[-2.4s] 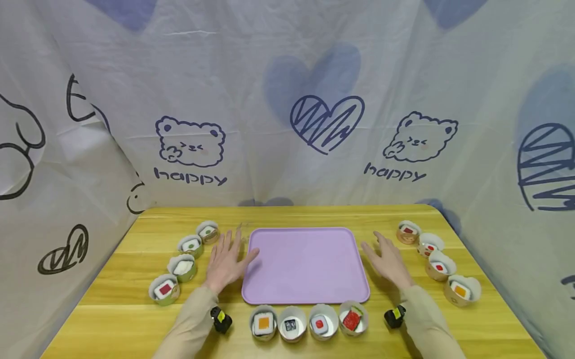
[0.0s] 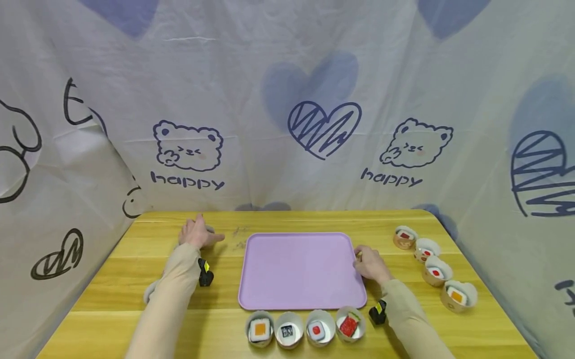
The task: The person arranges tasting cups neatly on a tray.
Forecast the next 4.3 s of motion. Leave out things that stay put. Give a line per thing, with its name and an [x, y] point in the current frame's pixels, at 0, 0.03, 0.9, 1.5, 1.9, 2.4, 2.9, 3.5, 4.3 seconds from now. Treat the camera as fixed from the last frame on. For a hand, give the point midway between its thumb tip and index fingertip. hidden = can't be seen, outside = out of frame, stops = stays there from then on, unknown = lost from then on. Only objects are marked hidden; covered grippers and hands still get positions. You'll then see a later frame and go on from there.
paper cup with green-centered sushi piece: [207, 234] [207, 234] [207, 234] [207, 237] [208, 235] [209, 232] [209, 225] [219, 219] [236, 220]
left hand: [215, 223] [215, 224] [211, 233] [210, 231] [211, 232] [211, 229] [210, 222] [221, 218] [239, 219]

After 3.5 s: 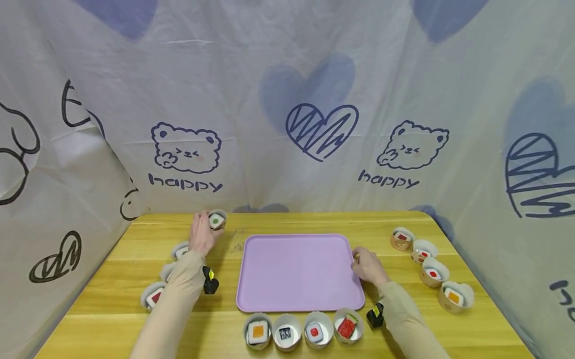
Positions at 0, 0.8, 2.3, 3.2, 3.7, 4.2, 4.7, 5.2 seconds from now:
paper cup with green-centered sushi piece: [217, 220] [234, 222] [258, 236] [262, 240] stops
left hand: [219, 220] [237, 221] [261, 235] stops

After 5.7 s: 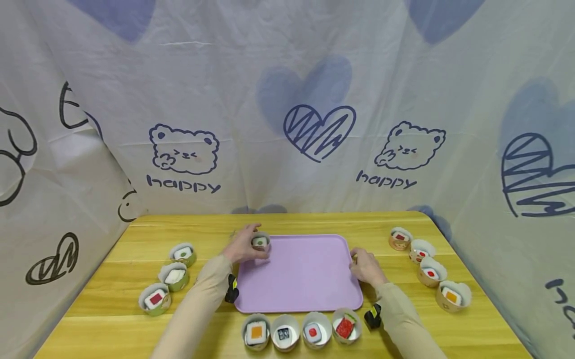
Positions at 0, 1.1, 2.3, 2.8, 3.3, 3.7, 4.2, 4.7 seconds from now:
left hand: [264, 236] [225, 217] [190, 241] [191, 247] [191, 250] [192, 253] [191, 252] [192, 247]

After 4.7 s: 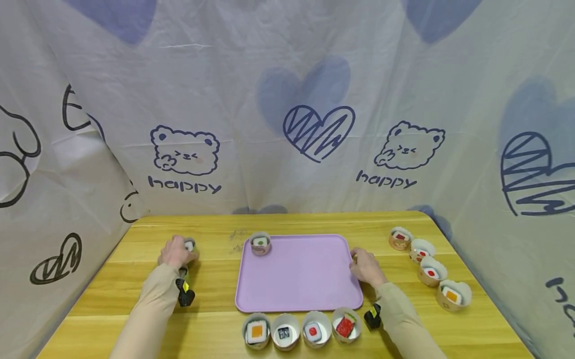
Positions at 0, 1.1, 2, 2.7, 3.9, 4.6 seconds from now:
paper cup with green-centered sushi piece: [187, 247] [204, 235] [226, 227] [251, 226] [281, 229] [284, 236]
left hand: [193, 247] [209, 236] [230, 227] [253, 226] [280, 228] [284, 233]

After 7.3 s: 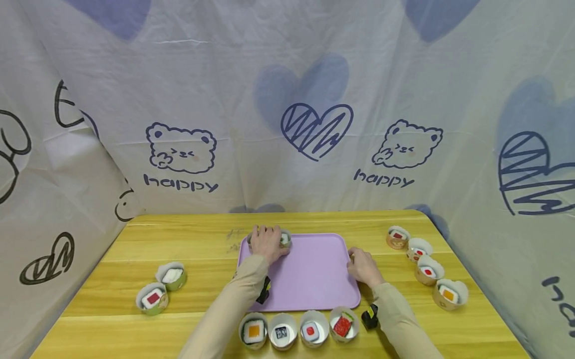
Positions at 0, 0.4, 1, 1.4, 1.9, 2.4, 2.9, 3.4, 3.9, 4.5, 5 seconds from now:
green paper cup with white sushi piece: [171, 276] [171, 276] [171, 276] [171, 276] [171, 276] [171, 276] [171, 276] [172, 273] [172, 267] [174, 259] [182, 252]
left hand: [282, 238] [283, 237] [276, 230] [246, 241] [202, 257] [185, 265] [182, 268] [180, 268] [179, 262] [182, 255] [189, 249]

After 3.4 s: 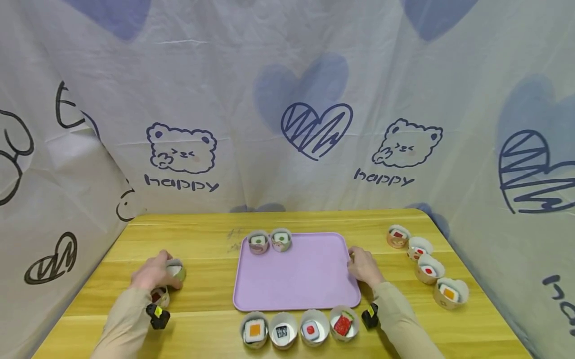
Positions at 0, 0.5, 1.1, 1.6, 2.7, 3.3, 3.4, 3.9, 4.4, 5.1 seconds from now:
green paper cup with white sushi piece: [172, 272] [173, 266] [175, 258] [183, 252] [204, 244] [220, 241] [223, 239] [243, 237] [259, 233] [275, 230]
left hand: [181, 267] [180, 261] [182, 254] [190, 248] [211, 240] [226, 236] [229, 235] [249, 234] [263, 231] [278, 226]

